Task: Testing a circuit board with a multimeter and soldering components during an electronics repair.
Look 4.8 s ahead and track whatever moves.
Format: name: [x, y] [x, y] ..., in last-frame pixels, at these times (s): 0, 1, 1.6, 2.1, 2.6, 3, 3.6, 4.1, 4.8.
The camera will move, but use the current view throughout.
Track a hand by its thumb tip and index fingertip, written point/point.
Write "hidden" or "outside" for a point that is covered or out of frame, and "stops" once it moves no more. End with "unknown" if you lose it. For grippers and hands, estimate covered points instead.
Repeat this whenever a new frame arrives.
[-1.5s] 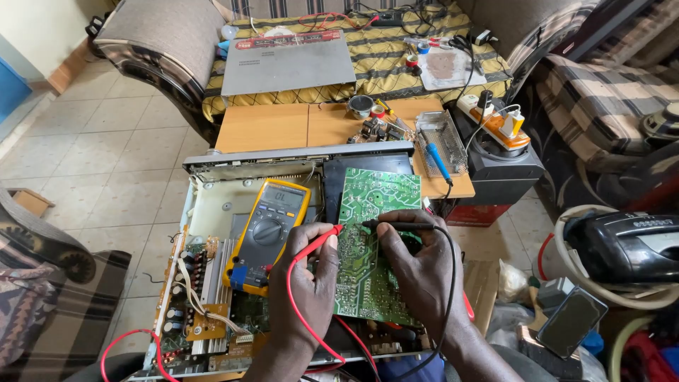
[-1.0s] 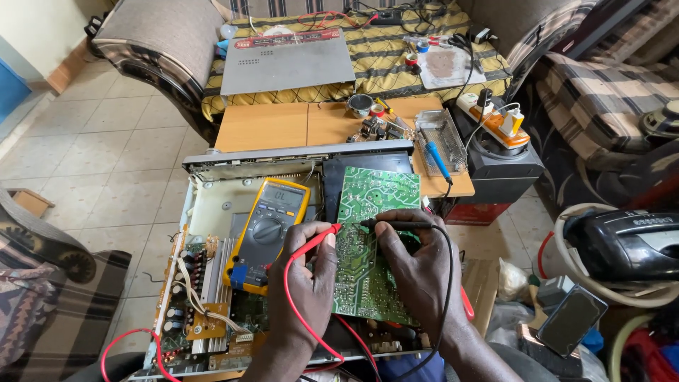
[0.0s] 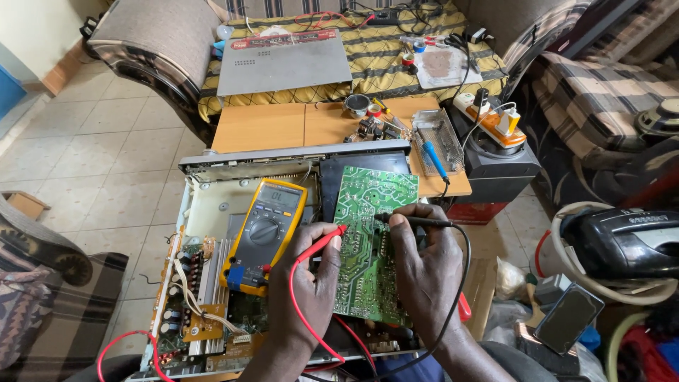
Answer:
right hand: [396, 219]/[398, 220] [390, 224]/[388, 226] stops

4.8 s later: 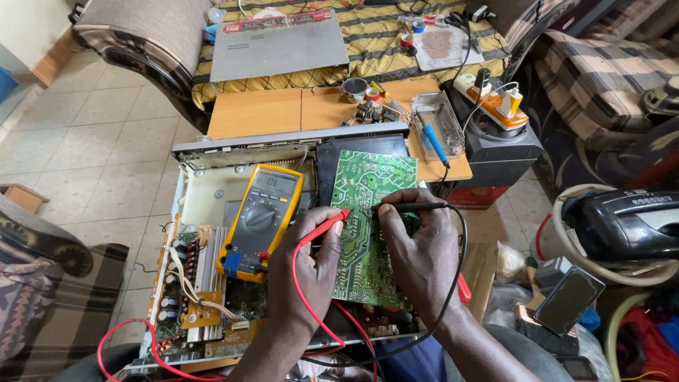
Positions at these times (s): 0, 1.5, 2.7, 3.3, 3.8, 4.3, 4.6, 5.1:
black multimeter probe: [408, 207] [410, 206] [453, 198] [455, 202] [455, 202] [454, 201] [453, 202] [441, 202]
left hand: [339, 229]/[340, 212] [342, 237]/[347, 225] stops
right hand: [385, 208]/[384, 209] [385, 207]/[381, 210] [451, 189]/[429, 194] [468, 190]/[431, 208] [467, 187]/[431, 209] [463, 185]/[429, 206] [464, 185]/[427, 205] [434, 186]/[414, 198]

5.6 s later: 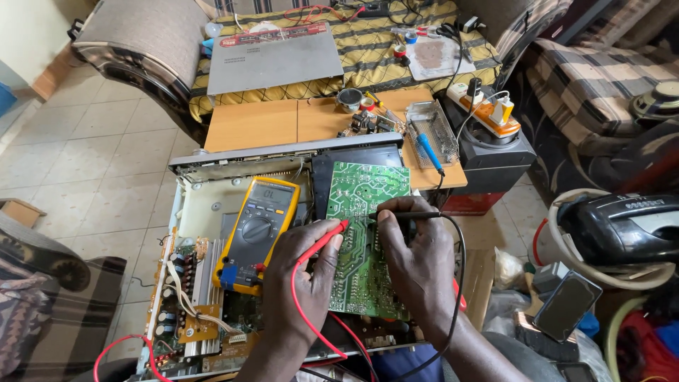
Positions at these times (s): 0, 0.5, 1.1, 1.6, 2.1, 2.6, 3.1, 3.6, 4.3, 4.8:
red multimeter probe: [325, 240] [320, 237] [319, 238] [320, 237] [319, 238] [318, 237] [318, 238] [321, 246] [316, 243] [305, 254]
black multimeter probe: [405, 215] [401, 217] [401, 217] [401, 216] [401, 216] [402, 216] [402, 217] [402, 216] [446, 202] [421, 222]
left hand: [337, 243]/[337, 221] [332, 240]/[333, 221] [332, 241]/[333, 223] [331, 240]/[333, 221] [331, 240]/[333, 221] [332, 239]/[331, 218] [331, 240]/[331, 221] [336, 247]/[340, 235] [329, 242]/[333, 229] [328, 243]/[328, 224]
right hand: [385, 214]/[378, 217] [378, 215]/[375, 218] [377, 215]/[374, 218] [378, 215]/[375, 218] [377, 215]/[375, 216] [380, 215]/[375, 218] [378, 216]/[375, 217] [378, 215]/[374, 217] [431, 193]/[423, 201] [391, 215]/[398, 209]

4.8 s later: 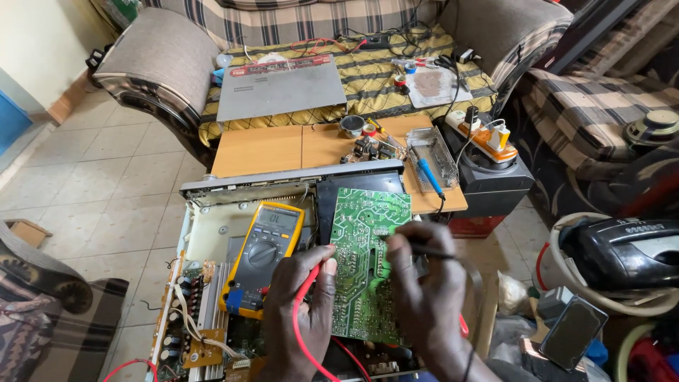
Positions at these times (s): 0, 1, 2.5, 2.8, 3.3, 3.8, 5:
green and tan circuit board: [369, 263] [367, 261] [355, 257] [355, 257] [355, 258] [357, 257] [301, 239]
red multimeter probe: [311, 279] [294, 265] [277, 279] [268, 292] hidden hidden hidden
black multimeter probe: [422, 248] [323, 264] [310, 283] [305, 282] [311, 295] hidden hidden
left hand: [333, 268]/[332, 249] [311, 263]/[306, 249] [297, 280]/[290, 264] [273, 292]/[278, 273] [277, 259]/[286, 239] [361, 327]/[315, 221] [281, 275]/[317, 232]
right hand: [393, 242]/[399, 236] [363, 258]/[386, 222] [380, 253]/[393, 214] [381, 256]/[399, 215] [381, 256]/[396, 226] [389, 251]/[395, 225] [305, 377]/[290, 329]

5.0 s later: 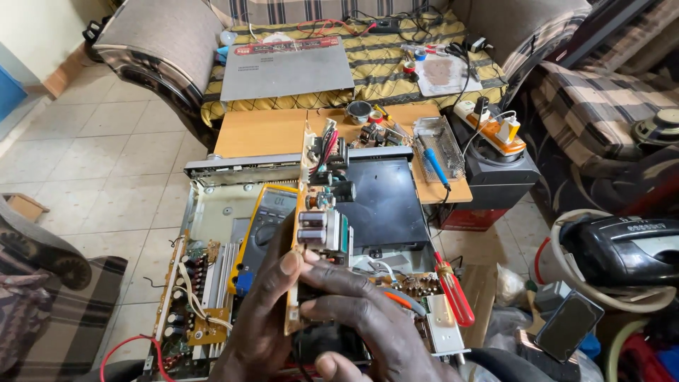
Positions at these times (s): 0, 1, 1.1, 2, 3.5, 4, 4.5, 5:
green and tan circuit board: [316, 221] [314, 234] [314, 234] [311, 235] [318, 240] [320, 243] stops
left hand: [297, 256]/[332, 214] [258, 251]/[310, 221] [256, 251]/[310, 219] [256, 246]/[315, 219] [243, 258]/[334, 222] [245, 256]/[331, 221] [245, 253]/[330, 218] [253, 263]/[338, 227]
right hand: [324, 359]/[306, 311] [369, 255]/[378, 227] [368, 255]/[367, 234] [365, 252]/[360, 233] [370, 248]/[363, 235] stops

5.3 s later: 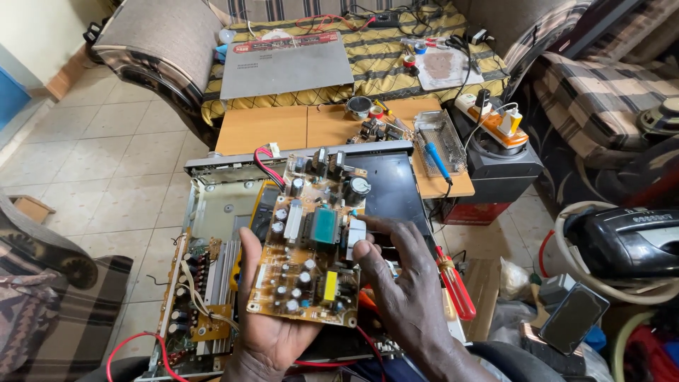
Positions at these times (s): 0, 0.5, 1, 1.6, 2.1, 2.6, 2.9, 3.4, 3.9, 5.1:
green and tan circuit board: [311, 240] [311, 236] [311, 234] [314, 235] [325, 229] [346, 187] [365, 188] [361, 189] [362, 192] [351, 177]
left hand: [241, 229]/[323, 205] [237, 231]/[318, 201] [255, 255]/[322, 213] [269, 281]/[327, 221] [327, 292]/[327, 203] [371, 247]/[310, 169] [369, 247]/[339, 165] [350, 243]/[354, 167] [350, 251]/[354, 172] [361, 214]/[340, 179]
right hand: [363, 245]/[359, 224] [362, 243]/[357, 219] [356, 245]/[355, 219] [361, 244]/[362, 217] [359, 264]/[359, 227] [392, 241]/[381, 227] [385, 236]/[381, 227] [377, 239]/[374, 219] [374, 238]/[369, 222] [405, 189]/[400, 192]

